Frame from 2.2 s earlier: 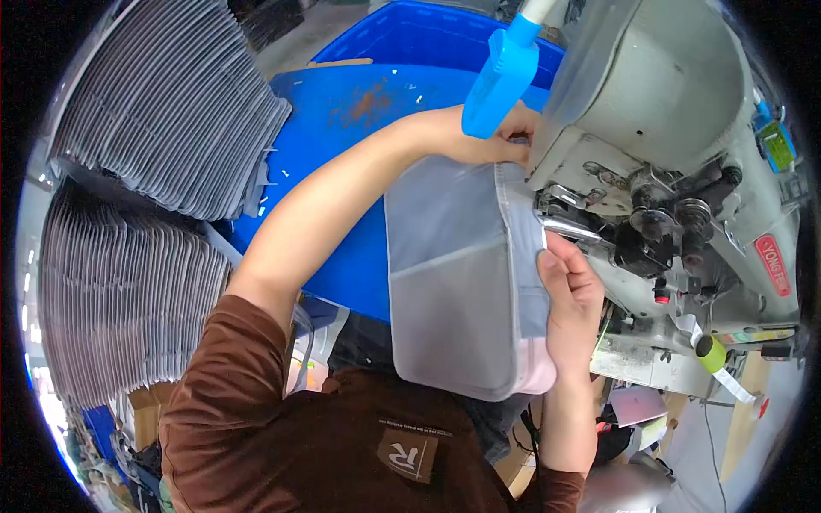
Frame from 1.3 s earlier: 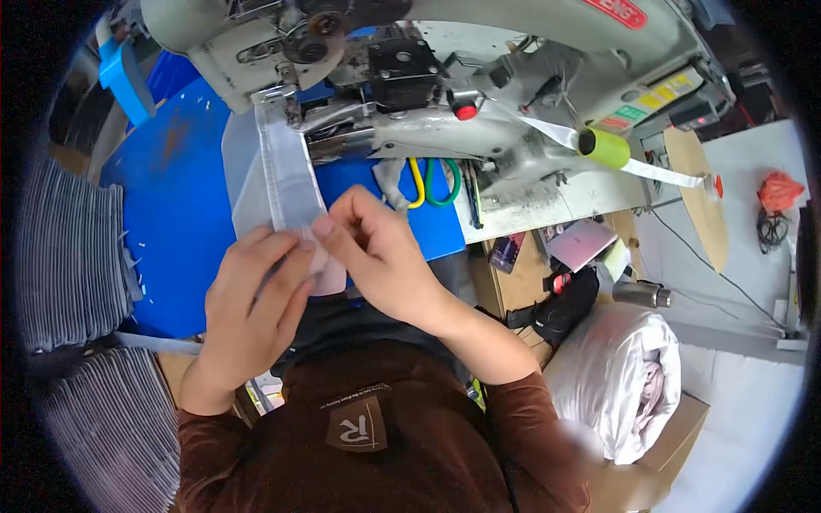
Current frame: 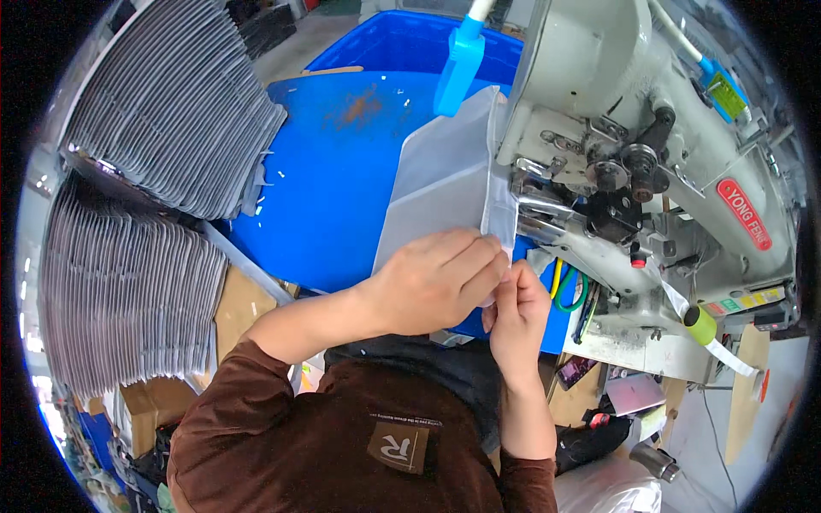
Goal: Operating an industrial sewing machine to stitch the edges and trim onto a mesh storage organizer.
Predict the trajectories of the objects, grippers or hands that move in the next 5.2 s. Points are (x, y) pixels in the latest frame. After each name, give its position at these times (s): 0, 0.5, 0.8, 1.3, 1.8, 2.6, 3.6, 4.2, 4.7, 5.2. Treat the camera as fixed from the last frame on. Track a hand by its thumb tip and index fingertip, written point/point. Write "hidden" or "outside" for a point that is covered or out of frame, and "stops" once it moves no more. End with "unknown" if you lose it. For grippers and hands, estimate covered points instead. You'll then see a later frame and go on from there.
gray mesh organizer with pink edge: (449, 190) (468, 177) (474, 180) (477, 170) (469, 160) (473, 160) (484, 169) (449, 166) (458, 153) (447, 191)
left hand: (478, 284)/(498, 256) (473, 224)/(491, 212) (473, 221)/(489, 212) (479, 209)/(490, 200) (490, 211)/(498, 203) (485, 208)/(490, 202) (472, 225)/(491, 210) (495, 251)/(500, 235) (493, 231)/(509, 214) (498, 395)/(502, 385)
right hand: (499, 263)/(495, 291) (487, 223)/(486, 244) (485, 227)/(487, 251) (484, 246)/(490, 264) (477, 409)/(487, 415) (462, 339)/(477, 338) (470, 231)/(478, 245) (474, 253)/(486, 265) (477, 234)/(484, 232) (459, 221)/(469, 230)

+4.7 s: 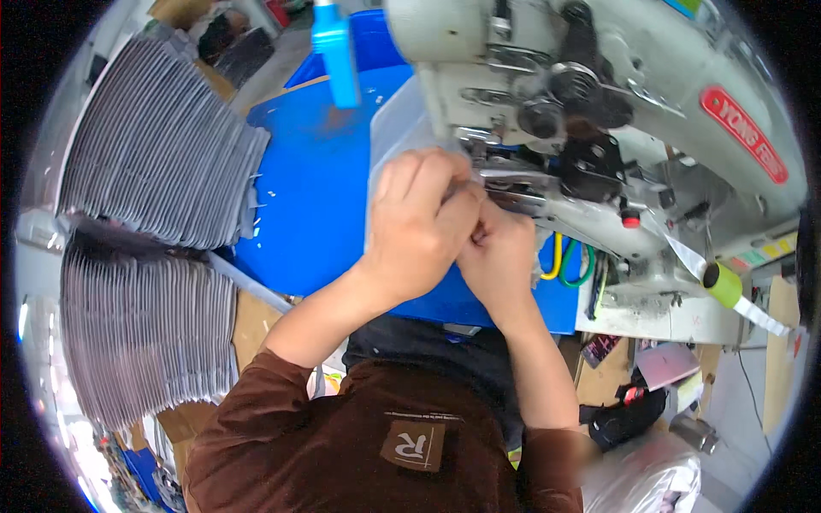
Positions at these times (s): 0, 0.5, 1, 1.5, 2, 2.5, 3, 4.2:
gray mesh organizer with pink edge: (410, 139) (410, 179) (414, 174) (410, 173) (411, 167) (417, 159) (416, 153) (404, 144)
left hand: (463, 211)/(474, 190) (469, 394)/(468, 384) (381, 323)/(370, 314) (368, 340)/(354, 331) (406, 209)/(406, 168) (408, 216)/(404, 210) (412, 209)/(424, 186) (459, 226)/(470, 198)
right hand: (453, 217)/(460, 214) (430, 207)/(443, 215) (442, 212)/(455, 216) (445, 204)/(456, 206) (437, 204)/(449, 210) (439, 199)/(448, 208) (423, 201)/(434, 213) (448, 221)/(460, 225)

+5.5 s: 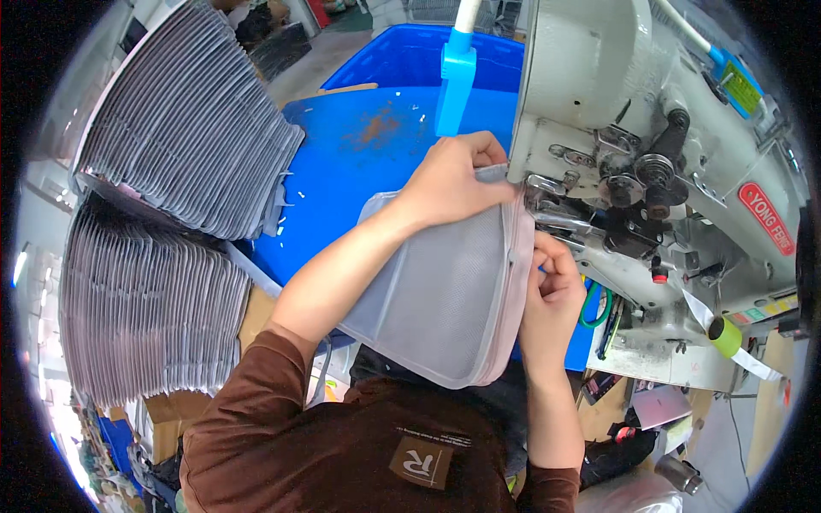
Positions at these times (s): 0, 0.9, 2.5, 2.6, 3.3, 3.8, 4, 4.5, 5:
gray mesh organizer with pink edge: (443, 280) (438, 245) (449, 175) (451, 176) (432, 185) (421, 202) (420, 217) (422, 250) (452, 321)
left hand: (513, 190)/(502, 168) (466, 351)/(500, 323) (455, 226)/(464, 202) (451, 227)/(460, 205) (497, 260)/(516, 235) (506, 242)/(515, 228) (508, 240)/(511, 182) (510, 225)/(515, 171) (519, 238)/(490, 190)
right hand: (521, 256)/(525, 232) (500, 308)/(506, 333) (487, 238)/(489, 260) (486, 237)/(489, 260) (478, 249)/(489, 260) (493, 249)/(499, 260) (497, 246)/(498, 259) (504, 240)/(502, 257) (524, 273)/(529, 244)

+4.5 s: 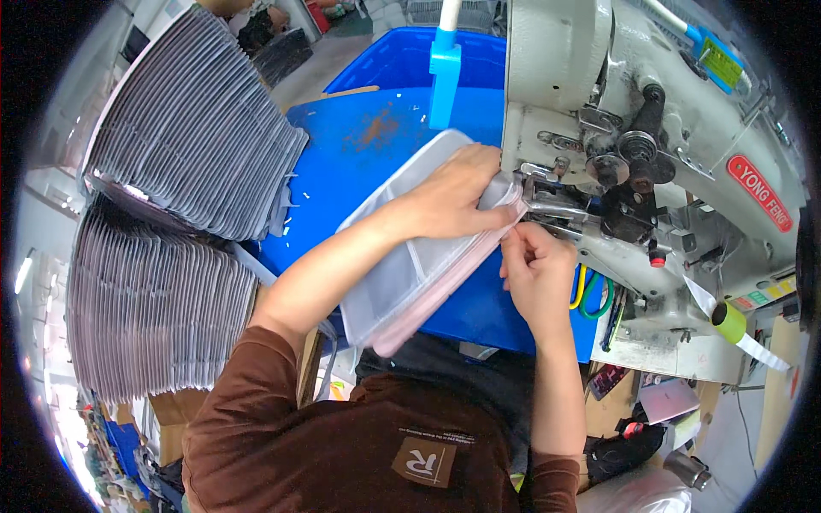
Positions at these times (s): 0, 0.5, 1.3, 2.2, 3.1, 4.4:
gray mesh organizer with pink edge: (423, 244) (455, 313) (464, 266) (463, 243) (486, 202) (479, 174)
left hand: (509, 216)/(512, 165) (518, 229)/(489, 185) (507, 161)/(498, 138) (485, 359)/(501, 344) (490, 252)/(499, 243) (479, 215)/(491, 200)
right hand: (503, 231)/(502, 248) (524, 263)/(527, 234) (536, 243)/(527, 220) (509, 332)/(522, 296) (499, 230)/(500, 215) (489, 226)/(494, 239)

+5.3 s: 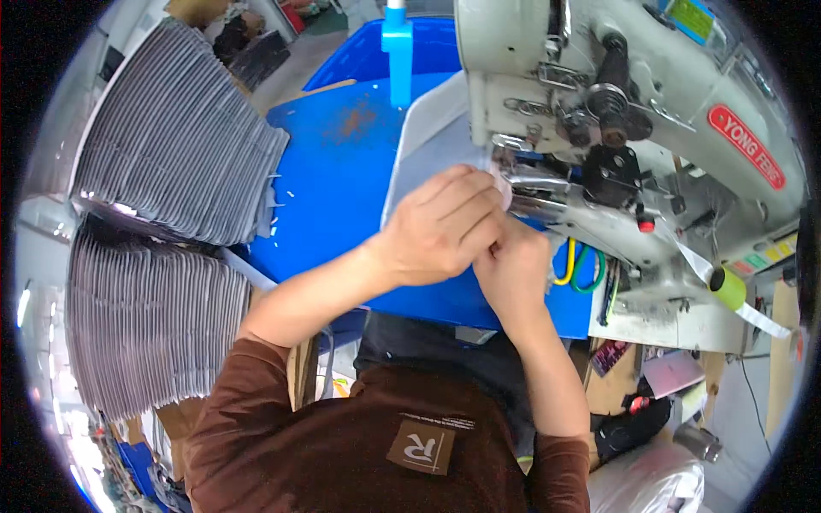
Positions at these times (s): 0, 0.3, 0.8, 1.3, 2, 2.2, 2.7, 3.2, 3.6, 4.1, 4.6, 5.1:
gray mesh organizer with pink edge: (439, 151) (436, 147) (407, 156) (403, 224) (426, 265) (427, 255) (421, 210) (425, 207) (424, 207) (424, 205) (421, 211) (421, 201)
left hand: (485, 234)/(498, 208) (488, 227)/(500, 198) (492, 217)/(503, 192) (486, 183)/(478, 136) (493, 170)/(485, 164) (493, 155)/(490, 154) (474, 335)/(490, 297) (433, 261)/(423, 265) (434, 264)/(433, 261) (454, 286)/(469, 273) (460, 322)/(491, 272) (479, 300)/(496, 258)
right hand: (478, 231)/(488, 238) (474, 225)/(485, 229) (485, 219)/(493, 225) (495, 210)/(493, 217) (506, 220)/(508, 196) (513, 218)/(512, 196) (550, 268)/(552, 238) (461, 302)/(462, 279) (451, 312)/(446, 277) (495, 265)/(502, 237) (498, 276)/(505, 285) (503, 257)/(500, 282)

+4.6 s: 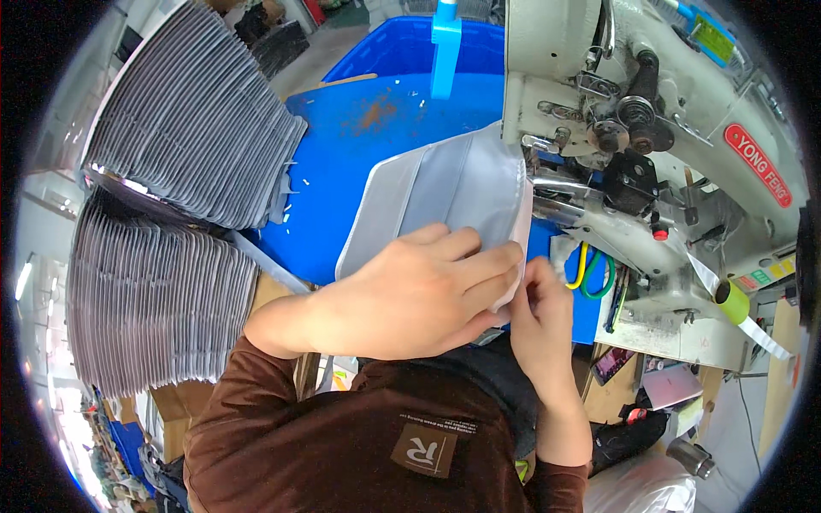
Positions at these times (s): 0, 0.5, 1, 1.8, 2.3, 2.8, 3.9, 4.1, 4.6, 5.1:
gray mesh organizer with pink edge: (443, 208) (443, 198) (442, 172) (442, 156) (438, 157) (430, 157) (425, 162) (421, 173) (424, 249) (447, 293)
left hand: (474, 320)/(509, 272) (494, 300)/(515, 259) (513, 253)/(528, 215) (513, 217)/(523, 197) (487, 227)/(488, 215) (481, 217)/(487, 198) (507, 209)/(521, 191) (509, 212)/(521, 187) (512, 182)/(512, 142) (513, 219)/(507, 158)
right hand: (512, 277)/(518, 287) (519, 259)/(514, 284) (527, 223)/(518, 243) (521, 208)/(515, 228) (508, 213)/(508, 236) (482, 212)/(487, 236) (491, 218)/(502, 225) (495, 218)/(505, 227) (511, 216)/(516, 229) (524, 229)/(523, 214)

